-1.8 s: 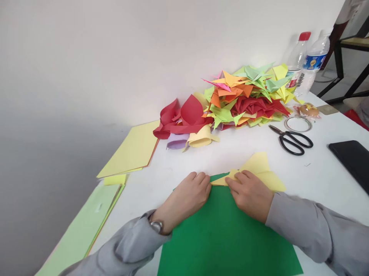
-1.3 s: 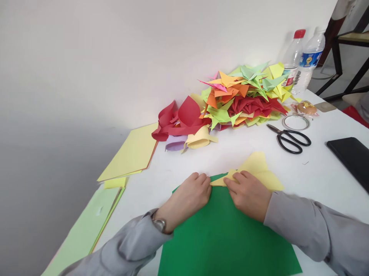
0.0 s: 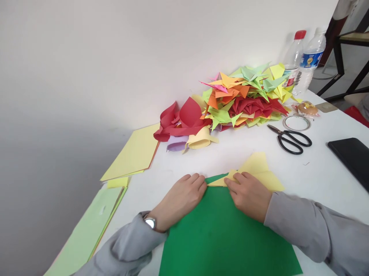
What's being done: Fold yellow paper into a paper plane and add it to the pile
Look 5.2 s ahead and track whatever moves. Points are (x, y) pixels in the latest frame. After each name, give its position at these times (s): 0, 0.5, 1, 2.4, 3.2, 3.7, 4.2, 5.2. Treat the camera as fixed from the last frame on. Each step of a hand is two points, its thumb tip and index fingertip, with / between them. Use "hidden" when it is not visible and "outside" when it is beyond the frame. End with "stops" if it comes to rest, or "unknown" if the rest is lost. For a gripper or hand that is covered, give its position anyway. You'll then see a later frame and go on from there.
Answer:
left hand: (200, 189)/(200, 192) (204, 189)/(202, 192) (204, 193)/(200, 195) (225, 209)/(224, 189) (229, 211)/(224, 187) (230, 213)/(220, 189) (226, 214)/(214, 191) (229, 213)/(214, 191)
right hand: (231, 190)/(233, 193) (230, 191)/(232, 193) (231, 191)/(232, 192) (229, 194)/(223, 190) (229, 194)/(226, 191) stops

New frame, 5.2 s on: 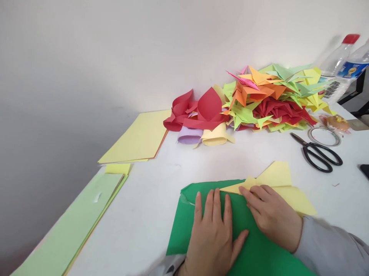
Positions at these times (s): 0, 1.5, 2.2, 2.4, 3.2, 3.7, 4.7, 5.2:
left hand: (246, 227)/(228, 197) (238, 218)/(220, 192) (236, 215)/(220, 189) (237, 215)/(221, 189) (248, 230)/(241, 194) (250, 231)/(241, 196) (251, 231)/(242, 199) (251, 227)/(241, 198)

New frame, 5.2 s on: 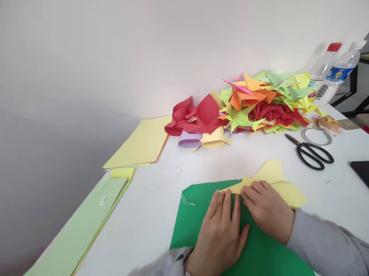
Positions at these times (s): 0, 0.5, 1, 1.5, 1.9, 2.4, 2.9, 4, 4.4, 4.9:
yellow paper plane: (264, 179) (264, 179) (264, 178) (261, 179) (263, 177) (258, 178) (256, 178) (255, 178) (257, 179) (258, 179)
left hand: (248, 224)/(238, 197) (246, 223)/(234, 196) (237, 215)/(231, 194) (240, 213)/(241, 194) (249, 208)/(247, 194) (250, 205)/(251, 194) (247, 201)/(254, 191) (254, 209)/(256, 196) stops
right hand: (245, 200)/(243, 203) (245, 199)/(245, 204) (247, 198)/(239, 197) (252, 197)/(246, 196) (254, 199)/(248, 196) (259, 193)/(255, 188) (259, 191)/(256, 186) (259, 194)/(256, 184) (273, 186)/(268, 183) (270, 185)/(265, 182)

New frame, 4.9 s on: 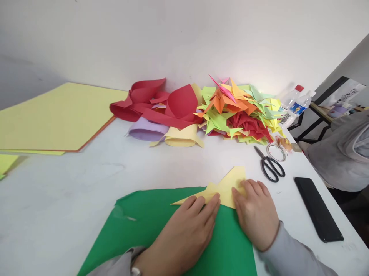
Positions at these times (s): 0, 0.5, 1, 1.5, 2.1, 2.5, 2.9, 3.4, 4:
left hand: (214, 223)/(218, 209) (214, 222)/(217, 208) (214, 223)/(218, 208) (212, 221)/(220, 205) (216, 220)/(221, 203) (214, 224)/(216, 209) (213, 228)/(216, 208) (209, 223)/(201, 205) (195, 216)/(182, 204)
right hand: (235, 197)/(231, 192) (256, 190)/(251, 192) (224, 207)/(221, 194) (235, 196)/(232, 196) (244, 193)/(245, 202) (242, 191)/(241, 199) (218, 205)/(217, 211) (217, 204)/(222, 216) (217, 203)/(223, 217)

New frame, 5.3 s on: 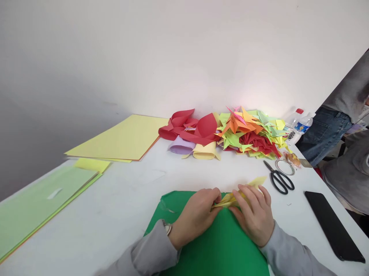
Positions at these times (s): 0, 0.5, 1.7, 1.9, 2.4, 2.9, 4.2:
yellow paper plane: (239, 194) (242, 207) (246, 191) (246, 191) (242, 195) (241, 192) (248, 187)
left hand: (217, 205)/(217, 207) (225, 209)/(224, 214) (235, 210)/(230, 229) (238, 212)/(232, 233) (243, 221)/(235, 245) (240, 218)/(232, 240) (241, 217)/(233, 235)
right hand: (233, 203)/(232, 193) (240, 210)/(233, 216) (231, 216)/(229, 219) (231, 211)/(230, 218) (231, 213)/(230, 223) (232, 205)/(231, 216) (233, 204)/(240, 216)

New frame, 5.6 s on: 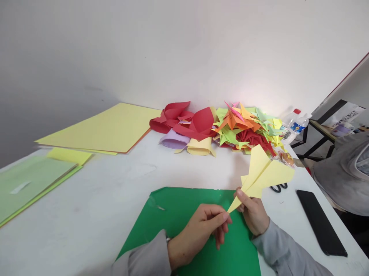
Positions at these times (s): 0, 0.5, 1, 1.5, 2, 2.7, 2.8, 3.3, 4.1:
yellow paper plane: (258, 178) (257, 177) (256, 177) (258, 177) (250, 183) (256, 179) (256, 179) (256, 178) (253, 195)
left hand: (234, 213)/(229, 229) (233, 211)/(229, 227) (235, 214)/(227, 226) (232, 211)/(230, 225) (237, 220)/(222, 232) (234, 214)/(219, 227) (234, 214)/(218, 226) (232, 213)/(223, 223) (233, 219)/(223, 222)
right hand: (238, 188)/(243, 205) (238, 190)/(244, 206) (237, 190)/(240, 203) (239, 189)/(243, 203) (230, 205)/(234, 219) (240, 188)/(240, 204) (240, 188)/(241, 204) (242, 186)/(242, 203) (232, 215)/(232, 231)

